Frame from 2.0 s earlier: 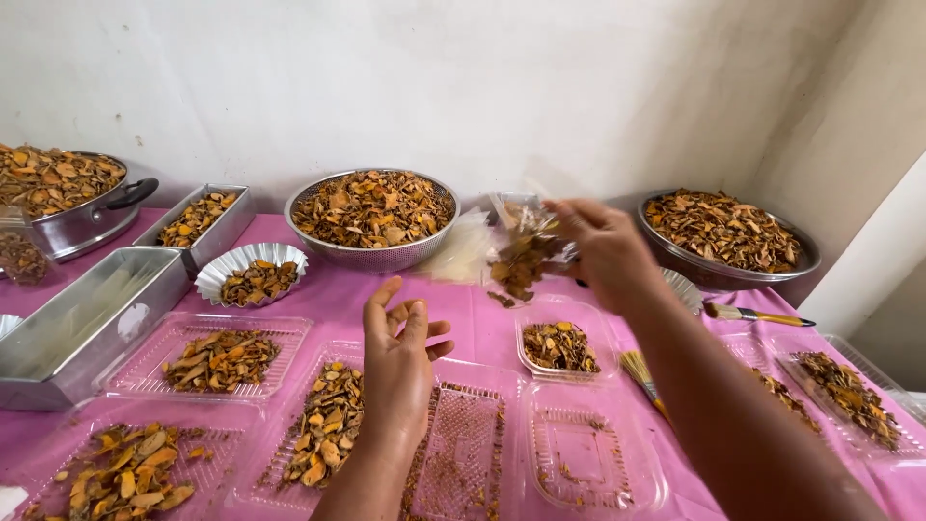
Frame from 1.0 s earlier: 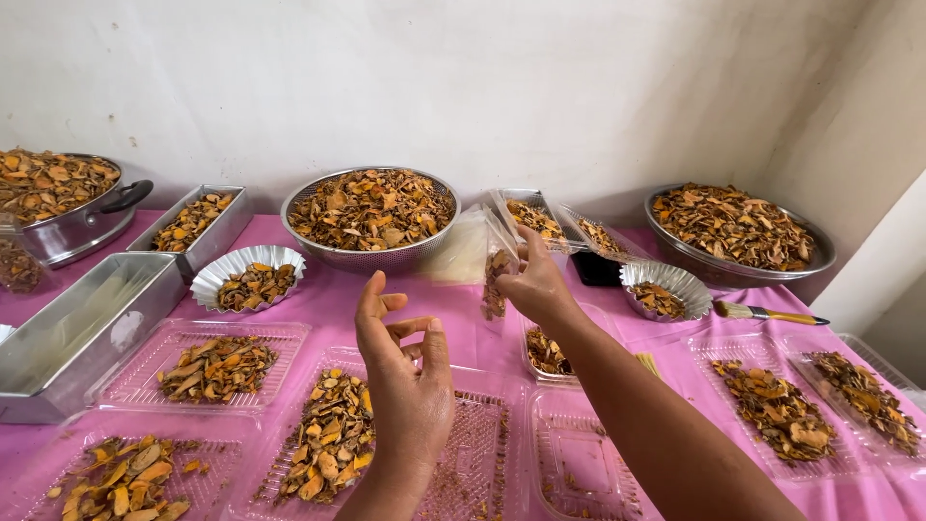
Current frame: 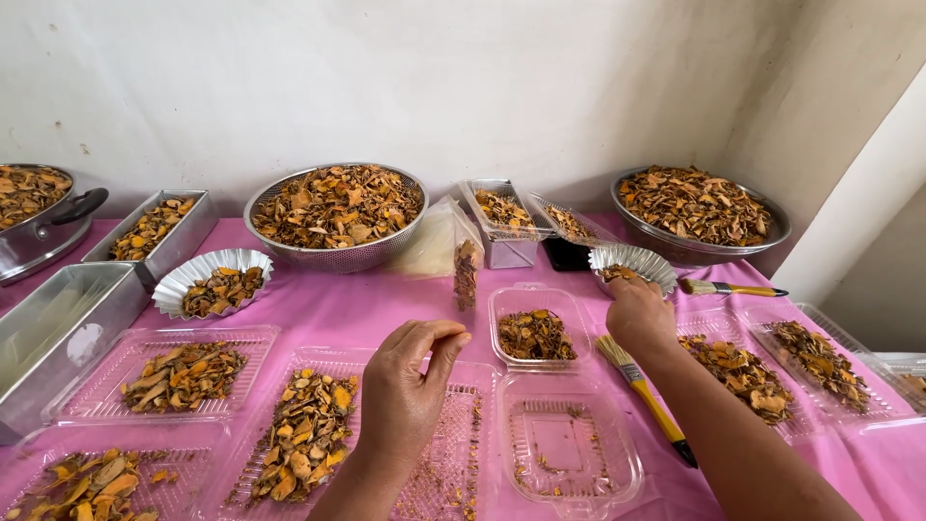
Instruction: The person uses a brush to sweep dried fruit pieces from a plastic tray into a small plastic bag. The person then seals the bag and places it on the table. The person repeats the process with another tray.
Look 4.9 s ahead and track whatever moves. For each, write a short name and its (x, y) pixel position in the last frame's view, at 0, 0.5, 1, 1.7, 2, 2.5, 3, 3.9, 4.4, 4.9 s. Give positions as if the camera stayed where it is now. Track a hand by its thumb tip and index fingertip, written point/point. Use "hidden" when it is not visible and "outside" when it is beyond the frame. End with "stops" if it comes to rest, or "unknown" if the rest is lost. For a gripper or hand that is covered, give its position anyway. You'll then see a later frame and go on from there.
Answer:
left hand: (463, 340)/(461, 332) (474, 353)/(472, 347) (436, 358)/(460, 329) (466, 508)/(457, 468) outside outside outside (257, 512)/(314, 436) (254, 497)/(310, 428) outside/(310, 437)
right hand: (627, 307)/(610, 282) (633, 308)/(616, 285) (608, 310)/(602, 305) (598, 323)/(591, 320) (597, 330)/(590, 323) (594, 332)/(587, 328) (569, 384)/(561, 365) outside outside outside

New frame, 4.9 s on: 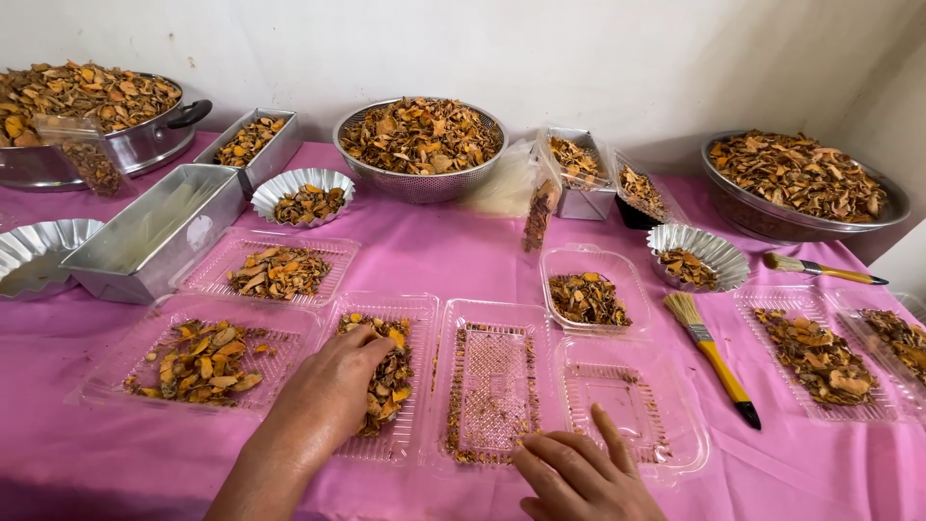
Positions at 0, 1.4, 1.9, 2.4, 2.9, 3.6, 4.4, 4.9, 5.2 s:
rectangular clear clamshell tray of dried slices: (431, 384) (433, 382) (411, 455) (410, 469) (418, 385) (406, 374) (393, 364) (401, 358) (415, 359)
left hand: (324, 393)/(390, 337) (313, 355)/(375, 312) (297, 412)/(364, 349) (325, 430)/(353, 394) (327, 404)/(355, 369) (339, 425)/(331, 429) (450, 373)/(439, 360) (490, 345)/(504, 340) (502, 348)/(518, 329)
right hand: (520, 489)/(517, 450) (412, 495)/(408, 429) outside/(477, 499) outside/(467, 504) (525, 368)/(465, 381) (413, 491)/(419, 499) (496, 477)/(483, 453) (522, 469)/(504, 434) (530, 469)/(511, 436)

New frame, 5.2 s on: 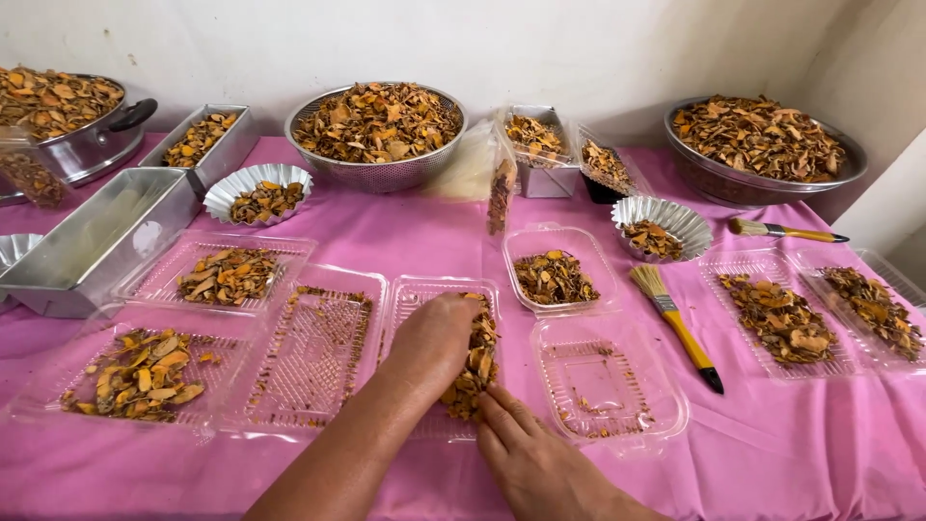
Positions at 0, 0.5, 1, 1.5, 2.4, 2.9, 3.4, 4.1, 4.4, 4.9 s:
wide yellow-handled brush: (677, 324) (677, 324) (677, 324) (677, 342) (623, 195) (687, 198) (576, 252) (591, 240) (587, 249) (567, 267)
narrow orange dried slice: hidden hidden (465, 284) (465, 264) (490, 267) (604, 330) (546, 343) stops
left hand: (464, 335)/(481, 315) (420, 320)/(456, 307) (457, 289)/(469, 272) (465, 281)/(472, 275) (483, 294)/(491, 284) (588, 354)/(573, 359) (443, 328)/(472, 315) (459, 361)/(468, 353) (448, 380)/(461, 369) (464, 315)/(470, 313)
right hand: (498, 453)/(478, 422) (600, 364)/(586, 328) (695, 330)/(667, 297) (688, 349)/(663, 341) (605, 216)/(601, 207) (666, 217)/(663, 209) (561, 272)/(550, 261) (583, 261)/(571, 250) (579, 267)/(565, 257) (554, 290)/(538, 281)

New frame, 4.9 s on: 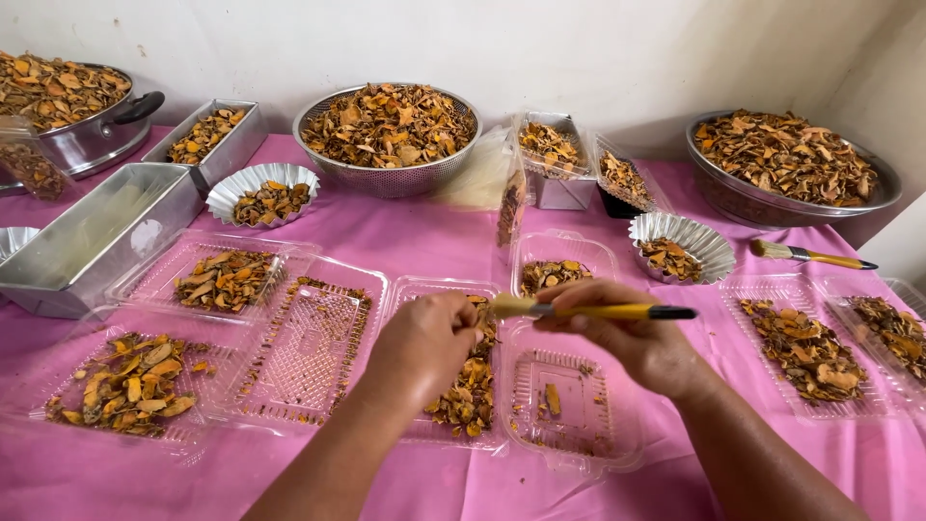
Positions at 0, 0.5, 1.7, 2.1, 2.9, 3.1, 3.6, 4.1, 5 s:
wide yellow-handled brush: (592, 310) (639, 282) (662, 266) (663, 268) (646, 277) (648, 278) (630, 307) (697, 255) (666, 262)
brown dried slice: (479, 321) (503, 286) (603, 404) (567, 418) stops
round orange dried slice: hidden hidden hidden hidden hidden hidden (504, 321) (552, 337) (556, 445)
left hand: (469, 337)/(475, 335) (497, 304)/(501, 283) (576, 391)/(589, 392) (464, 364)/(462, 360) (435, 351)/(455, 343) (446, 349)/(452, 346) (499, 325)/(505, 318) (545, 344)/(553, 337) (554, 492)/(550, 479)
right hand: (566, 317)/(550, 307) (611, 289)/(599, 278) (631, 260)/(630, 258) (635, 264)/(629, 260) (613, 272)/(608, 268) (615, 274)/(608, 269) (583, 315)/(585, 296) (652, 253)/(657, 245) (630, 262)/(633, 255)

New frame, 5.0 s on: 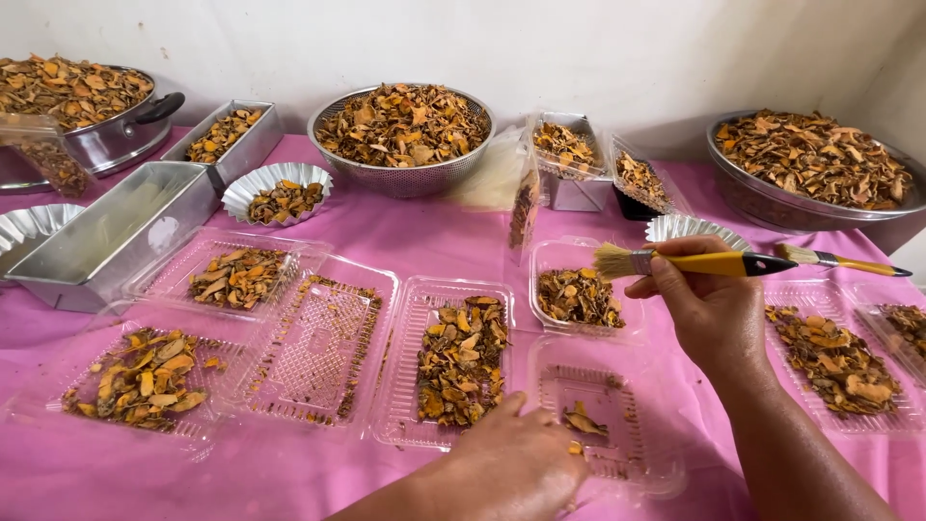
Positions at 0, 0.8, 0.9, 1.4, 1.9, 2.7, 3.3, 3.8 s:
wide yellow-handled brush: (693, 263) (686, 273) (670, 287) (621, 317) (617, 320) (684, 271) (676, 279) (640, 310)
oblong orange dried slice: hidden hidden (481, 333) (500, 323) (502, 329) (631, 432) stops
left hand: (572, 499)/(568, 485) (445, 353)/(463, 354) (479, 343)/(475, 341) (502, 333)/(502, 325) (506, 335)/(506, 325) (500, 343)/(535, 333) (443, 317)/(459, 300) (494, 330)/(496, 300)
right hand: (655, 263)/(657, 256) (643, 275)/(644, 265) (626, 294)/(627, 281) (592, 327)/(590, 310) (597, 323)/(595, 310) (649, 267)/(645, 263) (641, 277)/(634, 268) (596, 319)/(597, 302)

